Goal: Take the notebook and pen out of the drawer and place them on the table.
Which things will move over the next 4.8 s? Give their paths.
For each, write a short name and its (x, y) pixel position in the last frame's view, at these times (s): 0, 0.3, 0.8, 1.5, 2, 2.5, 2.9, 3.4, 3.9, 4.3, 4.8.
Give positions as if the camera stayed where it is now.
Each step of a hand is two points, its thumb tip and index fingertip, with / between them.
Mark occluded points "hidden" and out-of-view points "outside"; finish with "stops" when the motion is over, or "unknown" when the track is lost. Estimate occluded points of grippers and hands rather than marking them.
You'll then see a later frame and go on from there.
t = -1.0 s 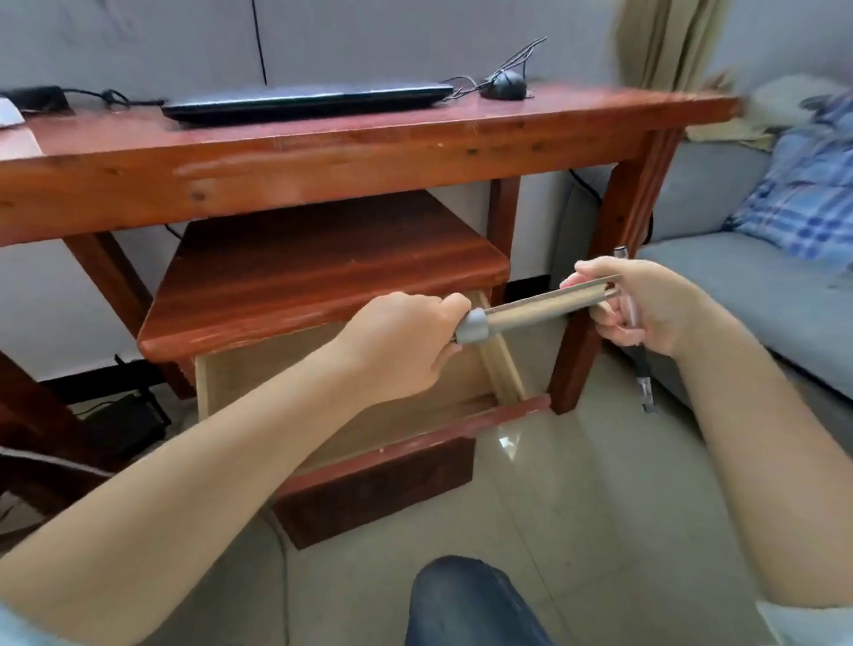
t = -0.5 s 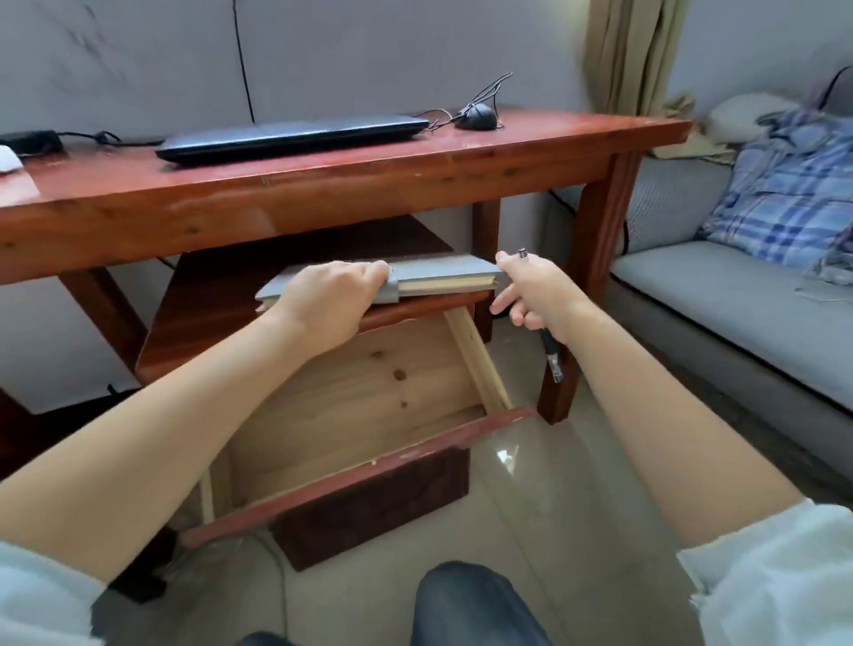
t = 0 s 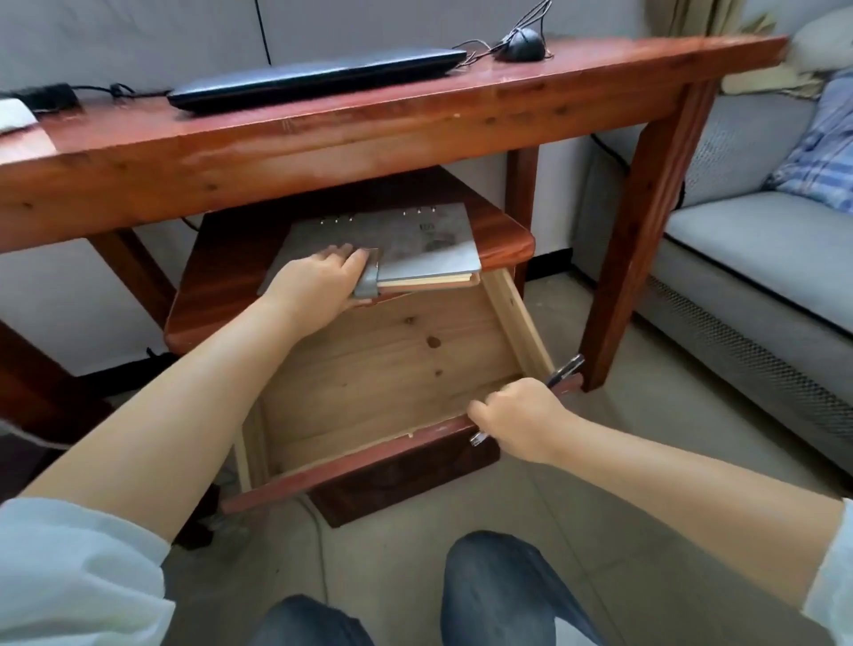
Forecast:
gray notebook with strap: (375, 253) (379, 233) (371, 221) (374, 224) (231, 135) outside outside (2, 35) (80, 118) (74, 117) (86, 146)
black pen: (529, 400) (532, 377) (476, 357) (497, 337) (363, 164) outside outside (128, 8) (167, 78) (162, 72) (170, 106)
wooden drawer with red front: (389, 393) (391, 374) (386, 348) (374, 336) (374, 336) hidden hidden hidden hidden hidden hidden
left hand: (370, 294)/(362, 240) (378, 258)/(369, 216) (372, 241)/(354, 217) (363, 245)/(354, 224) (171, 160)/(142, 111) outside outside outside (19, 118)/outside (37, 127)/outside (35, 130)/(13, 149)
right hand: (500, 420)/(486, 411) (475, 384)/(484, 386) (429, 391)/(435, 365) (454, 367)/(457, 351) (371, 136)/(377, 156) outside outside (76, 5)/outside (132, 63)/(129, 64) (116, 65)/(130, 83) (196, 121)/(177, 109)

